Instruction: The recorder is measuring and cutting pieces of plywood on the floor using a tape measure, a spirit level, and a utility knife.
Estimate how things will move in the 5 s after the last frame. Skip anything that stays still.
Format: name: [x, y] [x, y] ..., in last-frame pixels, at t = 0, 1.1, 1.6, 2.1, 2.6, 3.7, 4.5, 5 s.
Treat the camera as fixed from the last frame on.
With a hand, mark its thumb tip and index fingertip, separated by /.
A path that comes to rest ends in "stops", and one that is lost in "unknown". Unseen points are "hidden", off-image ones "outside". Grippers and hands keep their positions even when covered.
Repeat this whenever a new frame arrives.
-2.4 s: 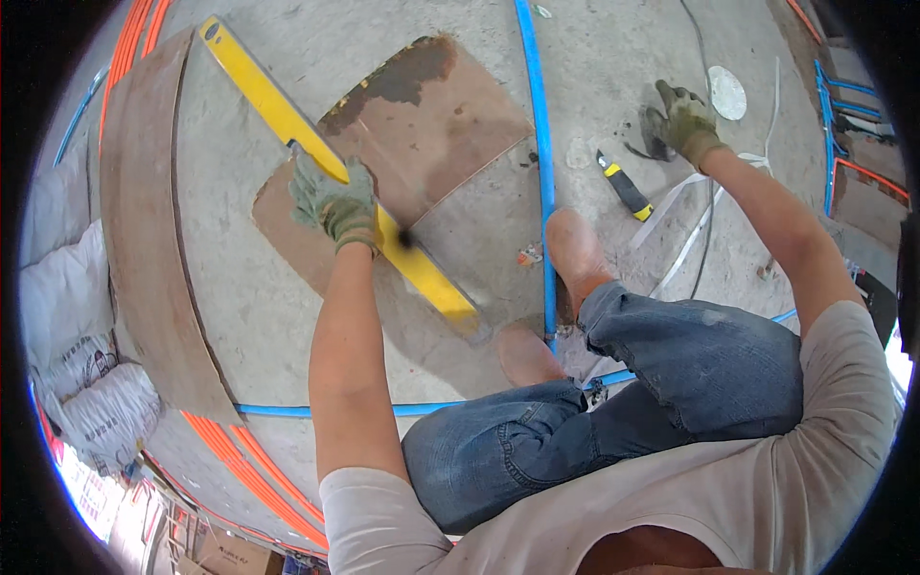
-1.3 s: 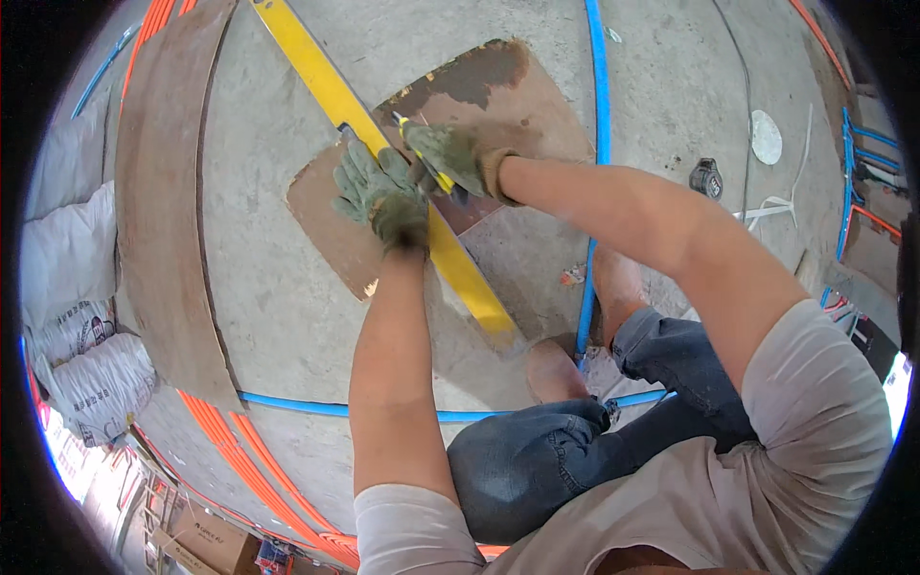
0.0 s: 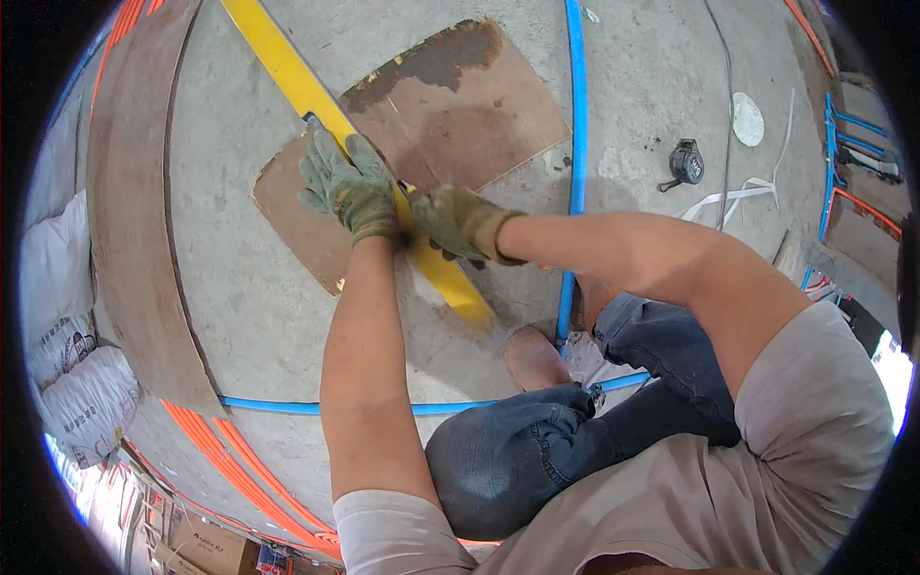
yellow spirit level: [354, 149] [346, 158] [342, 182] [327, 173] [353, 171] [345, 166] [379, 197] [373, 200]
black and yellow utility knife: [424, 208] [345, 107] [454, 241] [352, 111] hidden [358, 122] [424, 218] [438, 239]
right hand: [416, 221]/[426, 225] [349, 159]/[357, 151] [455, 274]/[453, 259] [359, 150]/[374, 137] [385, 197]/[392, 189] [356, 169]/[363, 160] [439, 265]/[441, 256] [447, 277]/[446, 263]

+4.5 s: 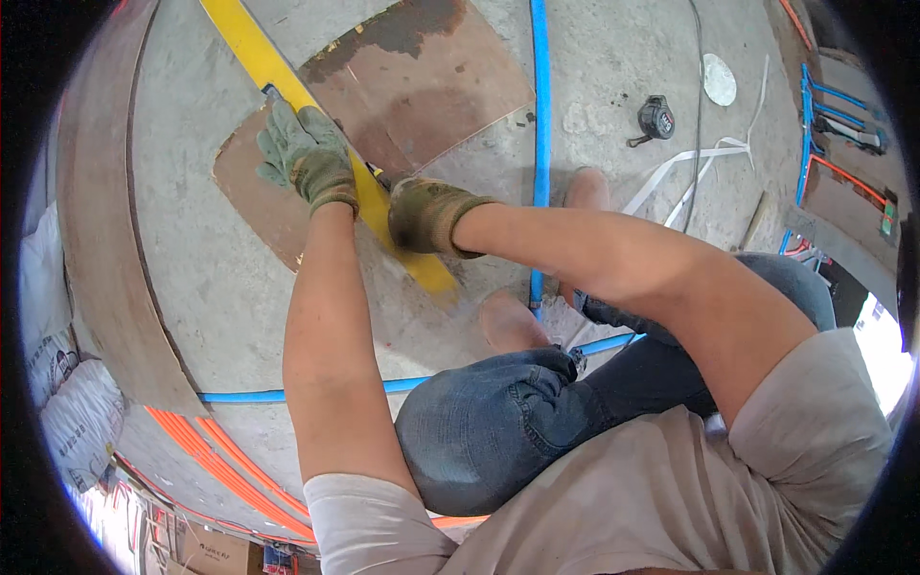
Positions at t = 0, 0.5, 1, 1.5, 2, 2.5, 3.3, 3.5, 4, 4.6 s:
yellow spirit level: [319, 129] [311, 132] [290, 150] [206, 274] [201, 405] stops
black and yellow utility knife: [385, 183] [400, 205] [536, 148] [604, 153] [662, 161] stops
dark-stained plywood board: [405, 89] [405, 89] [405, 89] [405, 89] [375, 114] [366, 115] [433, 166] [443, 169] stops
left hand: [311, 110]/[278, 98] [313, 109]/[278, 93] [331, 104]/[278, 96] [251, 271]/[213, 269] [280, 199]/[264, 218] [214, 247]/[226, 234] [233, 274]/[256, 223] [245, 261]/[259, 215] [252, 252]/[271, 211] [270, 214]/[306, 175]
right hand: [403, 229]/[405, 221] [413, 242]/[412, 229] [549, 168]/[532, 148] [557, 118]/[554, 83] [470, 57]/[499, 40] [477, 13]/[475, 15] [548, 21]/[515, 37] [549, 32]/[519, 48] [529, 43]/[500, 51] [496, 74]/[466, 76]

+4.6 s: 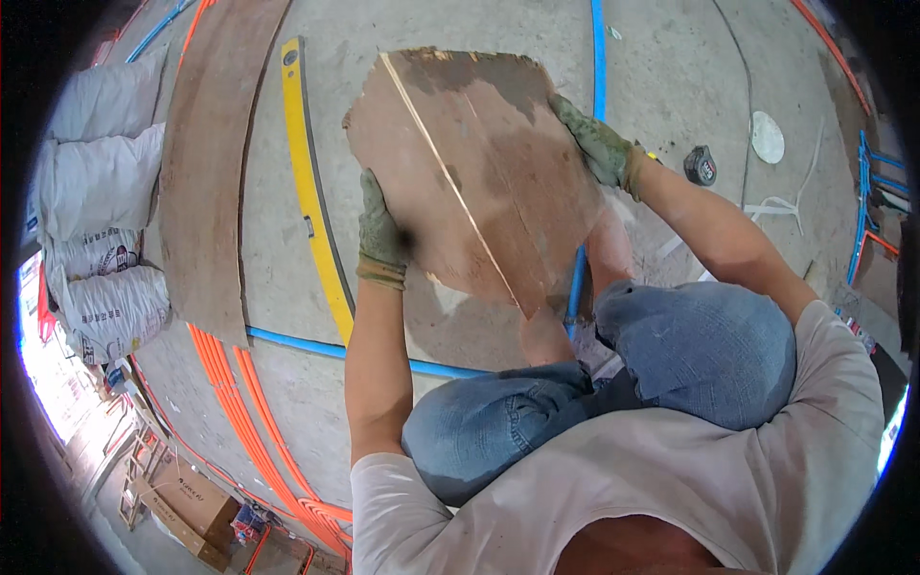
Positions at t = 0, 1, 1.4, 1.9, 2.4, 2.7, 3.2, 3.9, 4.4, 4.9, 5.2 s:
dark-stained plywood board: [503, 170] [524, 77] [567, 70] [571, 68] [578, 74] [564, 80] [520, 92] [485, 98] [464, 121] [432, 175] [439, 192]
small plywood offcut: hidden [395, 153] [405, 183] [376, 146] [417, 144] [343, 137] [193, 179] stops
left hand: [368, 176]/[401, 160] [359, 158]/[357, 152] [357, 192]/[357, 181] [355, 167]/[357, 152] [390, 180]/[394, 164] [320, 179]/[323, 163] [425, 150]/[452, 145] [439, 157]/[432, 134] [436, 170]/[431, 145] [424, 204]/[424, 191] [435, 224]/[438, 212]
right hand: [555, 109]/[536, 110] [574, 79]/[566, 70] [640, 60]/[623, 57] [638, 74]/[617, 72] [626, 113]/[604, 99] [623, 116]/[603, 104] [592, 135]/[567, 125] [595, 162]/[585, 162] [598, 152]/[593, 164] [594, 255]/[594, 262] [593, 251]/[591, 275]

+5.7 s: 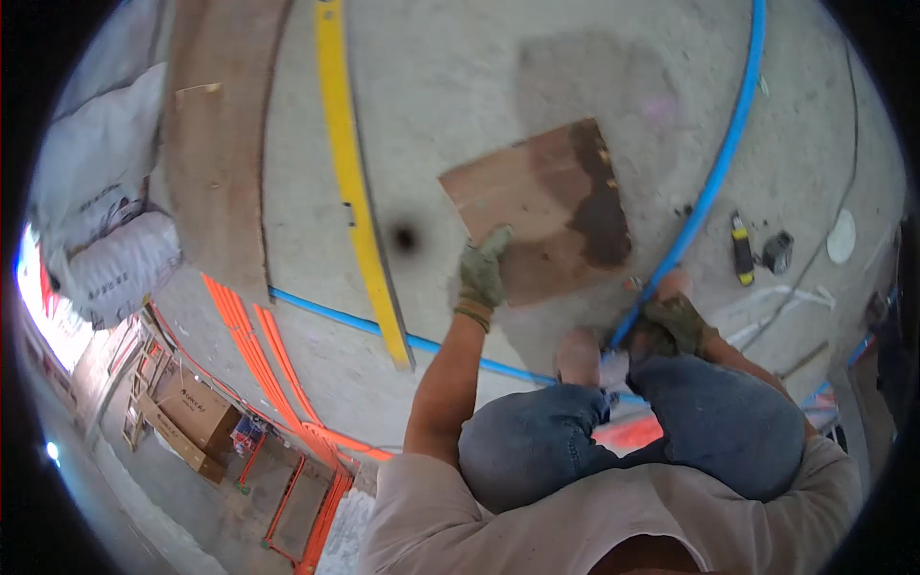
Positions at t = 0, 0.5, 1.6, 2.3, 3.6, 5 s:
dark-stained plywood board: [540, 210] [554, 221] [314, 355] [268, 122] [222, 148] [284, 218]
small plywood offcut: [200, 134] [200, 134] [200, 134] [199, 134] [109, 97] hidden
left hand: [508, 234]/[506, 224] [527, 264]/[529, 247] [308, 470]/[324, 456] [231, 180]/[213, 175] [179, 185]/[201, 173] [175, 202]/[216, 158]
right hand: [647, 318]/[644, 321] [636, 316]/[635, 329] [413, 526]/[418, 466] [288, 148]/[292, 143] [243, 194]/[271, 177] [575, 302]/[518, 253]

